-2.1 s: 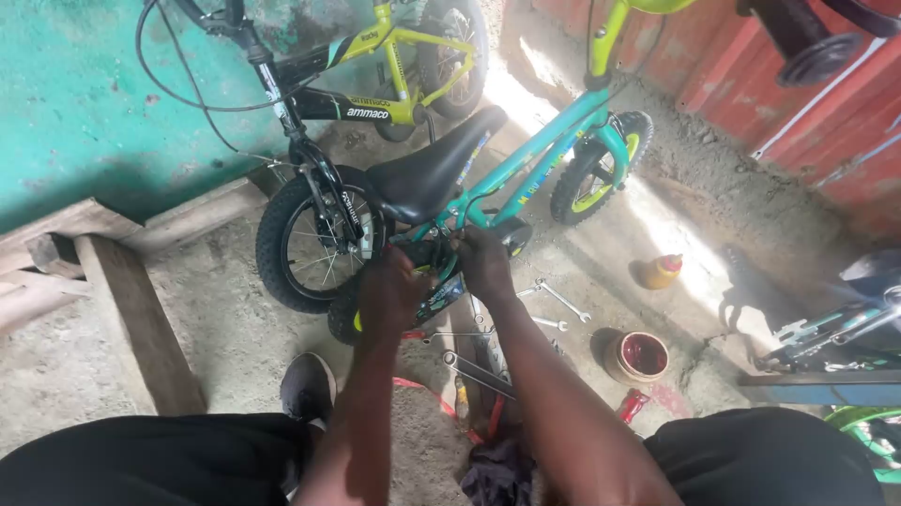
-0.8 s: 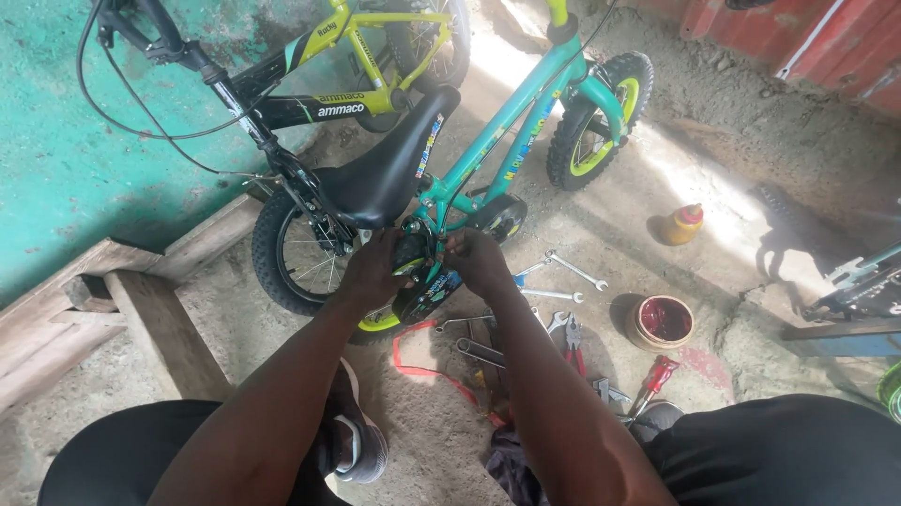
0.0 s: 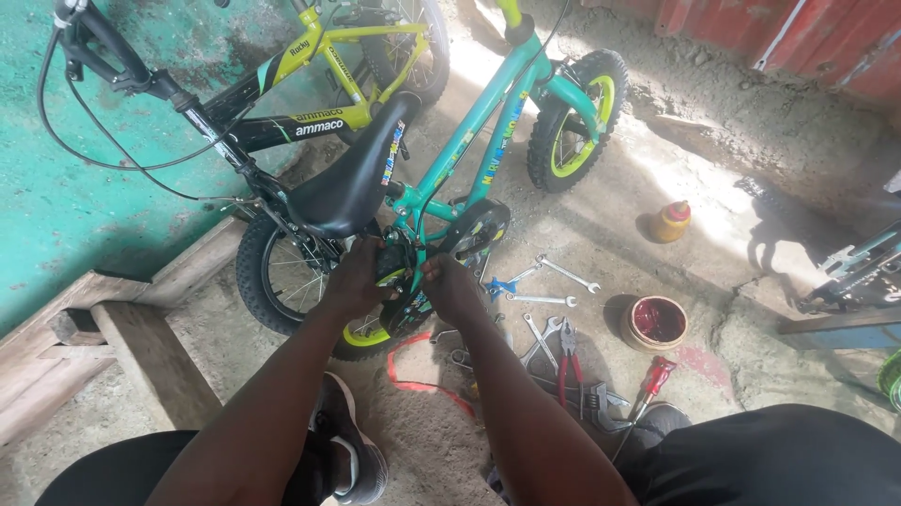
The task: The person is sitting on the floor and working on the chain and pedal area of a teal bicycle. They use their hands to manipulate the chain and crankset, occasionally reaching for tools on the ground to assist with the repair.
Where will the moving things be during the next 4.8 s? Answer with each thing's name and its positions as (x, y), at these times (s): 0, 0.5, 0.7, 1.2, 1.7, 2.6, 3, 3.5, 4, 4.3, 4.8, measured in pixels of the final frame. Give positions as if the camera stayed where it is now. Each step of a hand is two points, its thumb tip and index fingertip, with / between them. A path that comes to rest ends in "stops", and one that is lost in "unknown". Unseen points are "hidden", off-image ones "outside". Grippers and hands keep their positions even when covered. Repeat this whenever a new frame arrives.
left hand: (397, 294)/(382, 245) (416, 302)/(381, 234) (422, 287)/(379, 228) (427, 282)/(391, 212) (413, 289)/(397, 213) (415, 274)/(395, 220) (416, 283)/(395, 225) (411, 277)/(389, 222) (412, 275)/(388, 222) (409, 280)/(380, 229) (415, 279)/(382, 235)
right hand: (428, 283)/(425, 275) (429, 282)/(432, 277) (429, 282)/(429, 276) (419, 296)/(426, 291) (428, 297)/(434, 286) (407, 307)/(404, 302) (398, 295)/(396, 299) (414, 287)/(398, 305) (401, 304)/(400, 310) (407, 294)/(397, 302) (405, 301)/(394, 311)

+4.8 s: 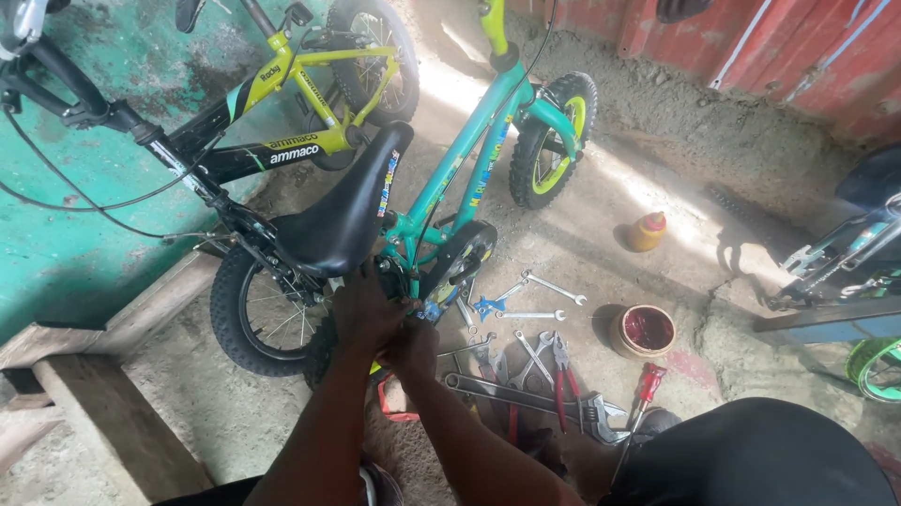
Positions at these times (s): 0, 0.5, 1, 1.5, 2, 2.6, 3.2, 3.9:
left hand: (408, 305)/(370, 261) (401, 299)/(366, 259) (399, 303)/(362, 261) (390, 304)/(366, 260) (384, 299)/(364, 259) (386, 301)/(362, 258) (384, 305)/(363, 256) (392, 302)/(366, 260)
right hand: (398, 327)/(388, 338) (406, 327)/(404, 338) (439, 314)/(436, 309) (414, 313)/(415, 300) (401, 301)/(398, 295) (403, 306)/(400, 291) (418, 304)/(416, 297) (418, 304)/(423, 295)

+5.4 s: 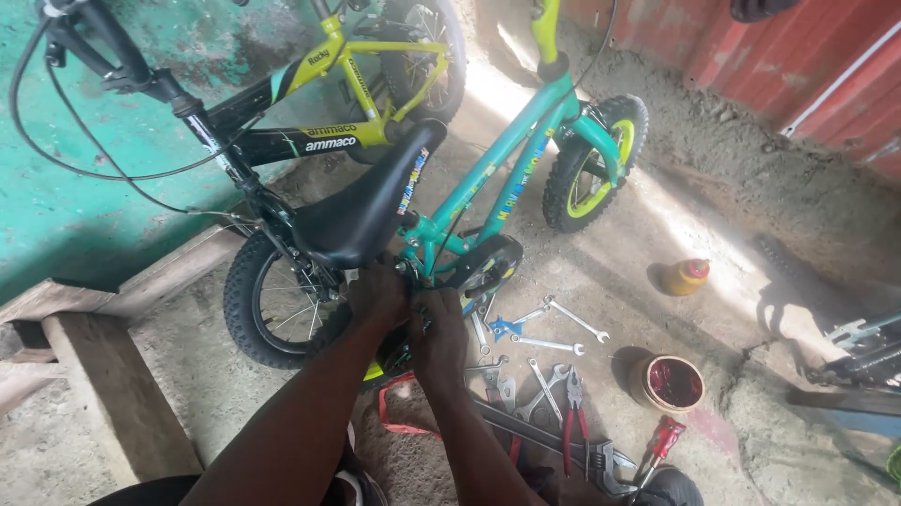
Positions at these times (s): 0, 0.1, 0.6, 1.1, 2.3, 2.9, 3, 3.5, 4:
left hand: (396, 287)/(381, 263) (398, 284)/(382, 263) (408, 296)/(382, 262) (398, 282)/(382, 264) (391, 296)/(378, 256) (403, 302)/(378, 259) stops
right hand: (410, 309)/(412, 306) (409, 312)/(411, 309) (417, 313)/(409, 302) (415, 314)/(413, 307) (439, 317)/(430, 314) (434, 319)/(428, 314) (443, 315)/(431, 312) (430, 296)/(425, 299) (431, 313)/(426, 312)

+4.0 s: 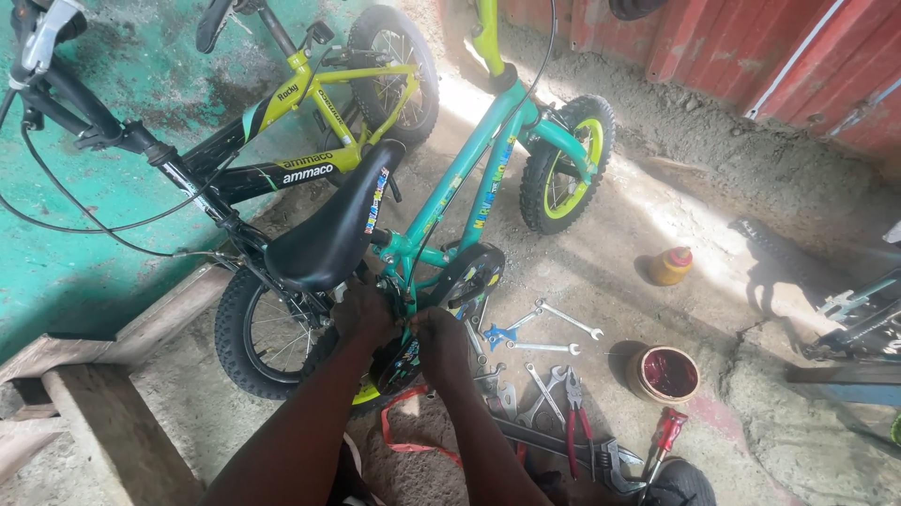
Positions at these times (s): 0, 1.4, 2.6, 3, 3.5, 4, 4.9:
left hand: (393, 324)/(363, 277) (402, 330)/(368, 284) (416, 345)/(375, 294) (397, 345)/(380, 332) (406, 342)/(394, 338) (401, 332)/(394, 341) (398, 324)/(390, 328)
right hand: (415, 329)/(410, 328) (410, 316)/(408, 319) (417, 334)/(416, 340) (413, 341)/(405, 342) (415, 357)/(406, 347) (404, 361)/(400, 347) (405, 360)/(409, 343)

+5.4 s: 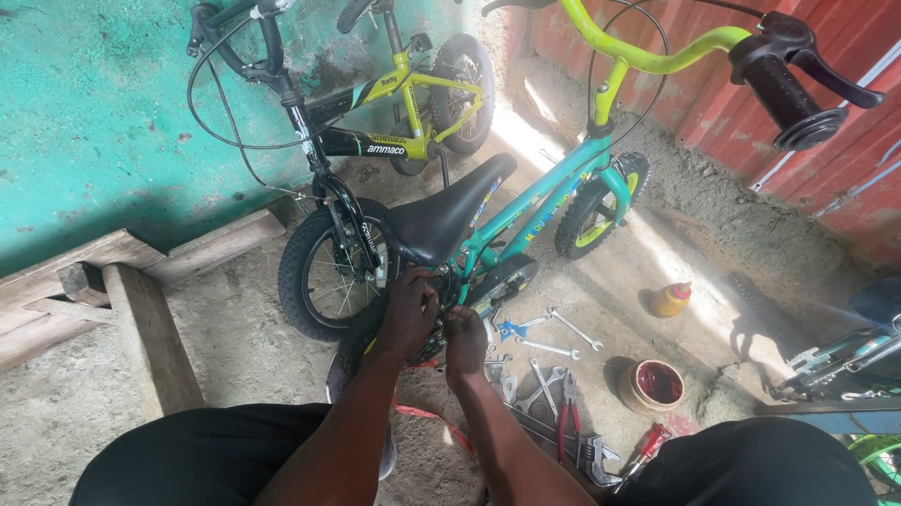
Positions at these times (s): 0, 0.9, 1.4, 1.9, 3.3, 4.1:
left hand: (434, 290)/(434, 293) (396, 271)/(405, 285) (454, 295)/(420, 273) (447, 321)/(419, 262) (447, 317)/(424, 261) (451, 316)/(420, 279)

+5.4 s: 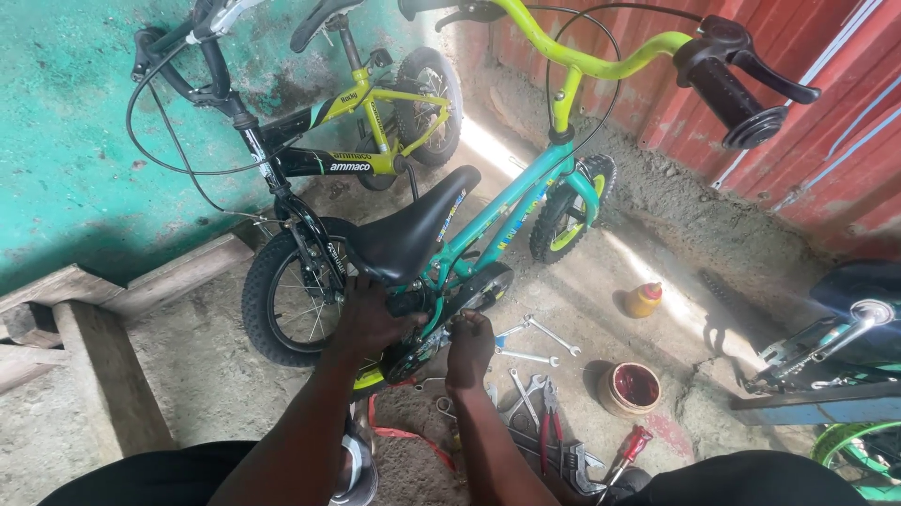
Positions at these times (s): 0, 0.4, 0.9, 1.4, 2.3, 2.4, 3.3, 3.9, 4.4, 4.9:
teal children's bicycle: (470, 243) (471, 246) (476, 240) (470, 243) (470, 239) (470, 238) (489, 247) (486, 244) (486, 236) (480, 238)
left hand: (432, 323)/(393, 277) (454, 322)/(444, 321) (450, 310)/(452, 311) (446, 313)/(441, 314) (443, 319)/(440, 318) (442, 311)/(438, 315) (448, 321)/(436, 322) (449, 322)/(444, 320) stops
right hand: (459, 317)/(463, 312) (451, 316)/(450, 307) (452, 337)/(457, 328) (465, 335)/(464, 334) (435, 360)/(431, 358) (450, 350)/(438, 347) (526, 240)/(534, 235) (490, 282)/(491, 274) (456, 346)/(454, 335) (458, 344)/(457, 335)

